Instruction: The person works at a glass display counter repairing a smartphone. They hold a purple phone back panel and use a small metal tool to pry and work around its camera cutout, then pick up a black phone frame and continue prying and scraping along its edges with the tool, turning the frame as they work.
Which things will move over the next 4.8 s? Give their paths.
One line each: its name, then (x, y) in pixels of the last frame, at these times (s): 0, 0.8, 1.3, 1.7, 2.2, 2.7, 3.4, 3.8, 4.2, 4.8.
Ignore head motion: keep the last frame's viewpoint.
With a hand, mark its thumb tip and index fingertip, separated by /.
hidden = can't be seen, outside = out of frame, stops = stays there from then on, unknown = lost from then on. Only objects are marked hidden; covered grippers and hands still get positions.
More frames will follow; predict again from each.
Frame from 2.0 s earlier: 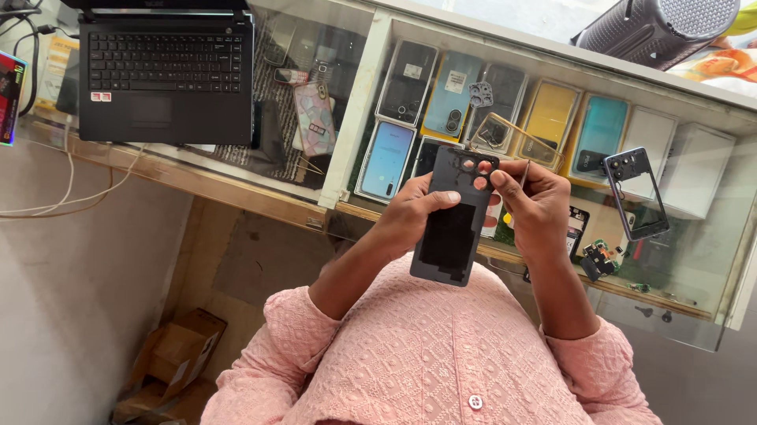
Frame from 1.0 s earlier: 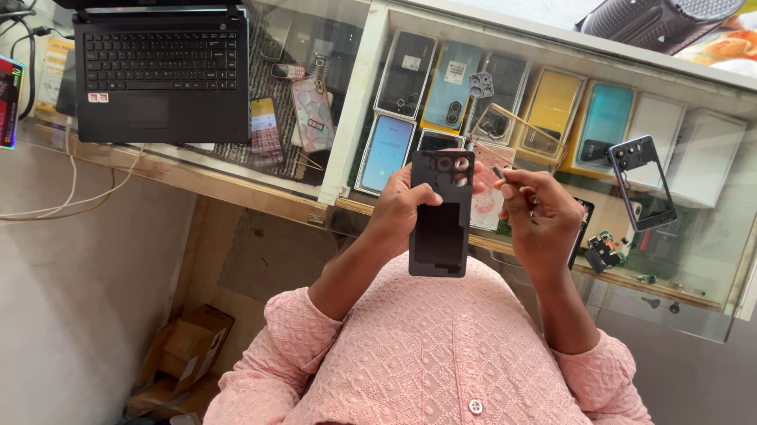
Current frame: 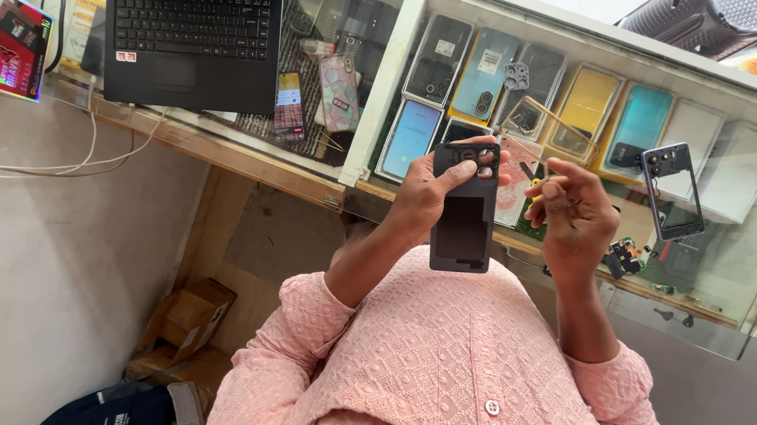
dark phone back panel: (464, 208) (473, 224) (485, 240) (490, 240) (493, 232) (492, 232) (499, 224) (500, 213) (508, 216) (507, 215)
thin metal pry tool: (554, 178) (616, 229) (579, 249) (577, 246) (560, 224) (556, 233) (554, 221) (559, 210) (553, 208) (570, 215)
left hand: (473, 164)/(491, 141) (479, 171)/(500, 151) (497, 188)/(518, 165) (503, 186)/(524, 161) (502, 177)/(524, 154) (503, 176)/(522, 156) (505, 168)/(520, 144) (504, 157)/(517, 132) (517, 167)/(527, 139) (512, 161)/(531, 140)
right hand: (551, 182)/(553, 164) (614, 223)/(595, 195) (539, 211)/(553, 195) (541, 203)/(555, 205) (533, 194)/(548, 197) (530, 191)/(540, 195) (528, 177)/(539, 182) (530, 170)/(541, 168) (533, 158)/(544, 164) (540, 177)/(552, 176)

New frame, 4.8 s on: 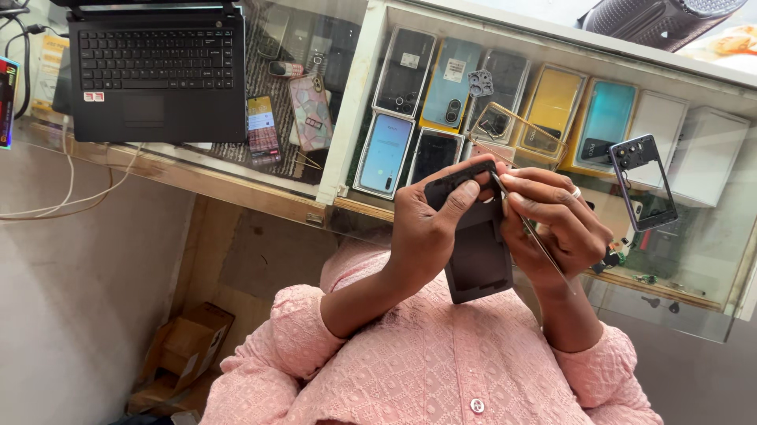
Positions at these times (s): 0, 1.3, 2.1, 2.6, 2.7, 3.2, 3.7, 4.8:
dark phone back panel: (473, 234) (444, 238) (462, 231) (475, 235) (475, 234) (472, 236) (475, 235) (473, 228)
thin metal pry tool: (532, 231) (530, 238) (533, 233) (541, 226) (539, 227) (519, 240) (522, 239) (528, 224)
right hand: (501, 195)/(511, 194) (496, 199)/(504, 203) (503, 191)/(512, 194) (519, 189)/(530, 196) (515, 196)/(529, 200) (497, 197)/(510, 201) (501, 193)/(513, 200) (504, 183)/(514, 187)

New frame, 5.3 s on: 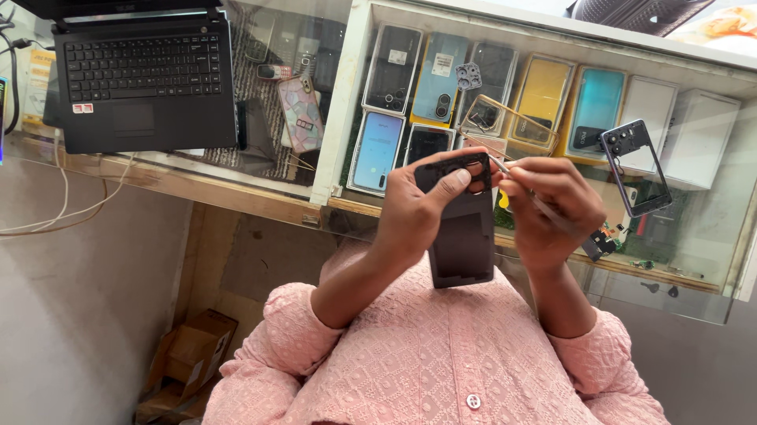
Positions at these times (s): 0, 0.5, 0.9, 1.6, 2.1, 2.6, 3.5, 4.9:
dark phone back panel: (459, 221) (431, 224) (415, 227) (402, 238) stops
thin metal pry tool: (542, 205) (552, 171) (537, 177) (514, 202) (507, 211) (506, 212) (492, 209) (476, 201)
left hand: (467, 171)/(482, 150) (456, 173)/(476, 160) (447, 187)/(465, 175) (434, 206)/(453, 197) (437, 210)/(452, 202) (435, 207)/(453, 199) (431, 210)/(448, 203) (434, 210)/(450, 206)
right hand: (503, 178)/(517, 173) (542, 167)/(531, 162) (536, 174)/(536, 173) (518, 203)/(516, 197) (503, 216)/(508, 206) (493, 223)/(499, 208) (485, 216)/(489, 207) (482, 207)/(477, 197)

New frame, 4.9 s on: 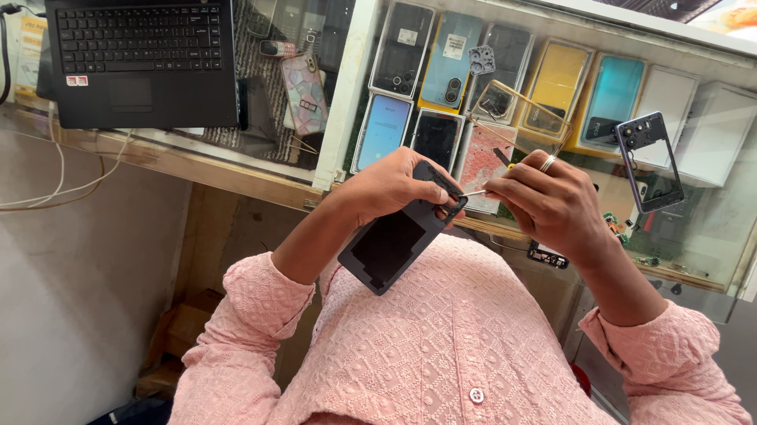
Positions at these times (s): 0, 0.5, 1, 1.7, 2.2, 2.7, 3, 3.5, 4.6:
dark phone back panel: (402, 229) (401, 230) (401, 234) (398, 237) (399, 239) (399, 242) (399, 243) (400, 247) (402, 254)
thin metal pry tool: (485, 191) (482, 194) (484, 199) (483, 205) (480, 207) (477, 208) (476, 209) (474, 214) (476, 224)
left hand: (441, 199)/(457, 195) (442, 202)/(459, 199) (442, 206)/(458, 202) (441, 210)/(456, 207) (445, 215)/(459, 212) (445, 220)/(460, 220) (446, 221)/(460, 221) (445, 227)/(460, 229) (449, 240)/(463, 241)
right hand: (491, 197)/(487, 187) (491, 199)/(484, 189) (489, 207)/(483, 195) (483, 211)/(481, 201) (480, 212)/(483, 199) (482, 212)/(479, 205) (486, 213)/(474, 203) (483, 219)/(472, 210) (480, 230)/(475, 219)

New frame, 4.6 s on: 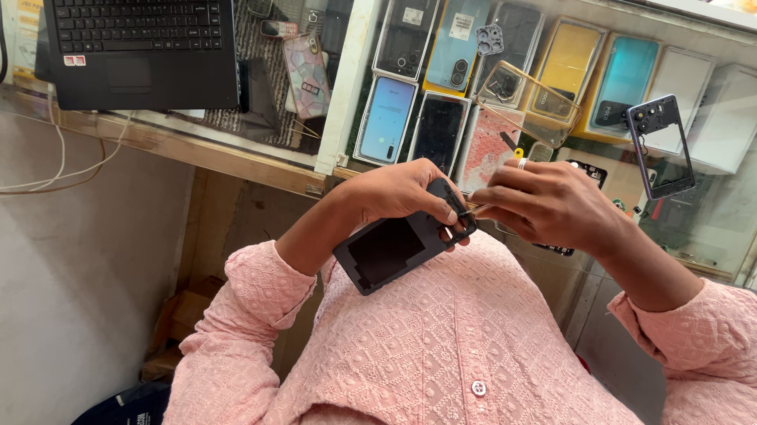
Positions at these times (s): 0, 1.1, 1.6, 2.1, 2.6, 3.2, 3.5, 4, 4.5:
left hand: (451, 223)/(466, 224) (454, 229)/(473, 224) (451, 231)/(472, 215) (452, 226)/(471, 209) (452, 227)/(465, 215) stops

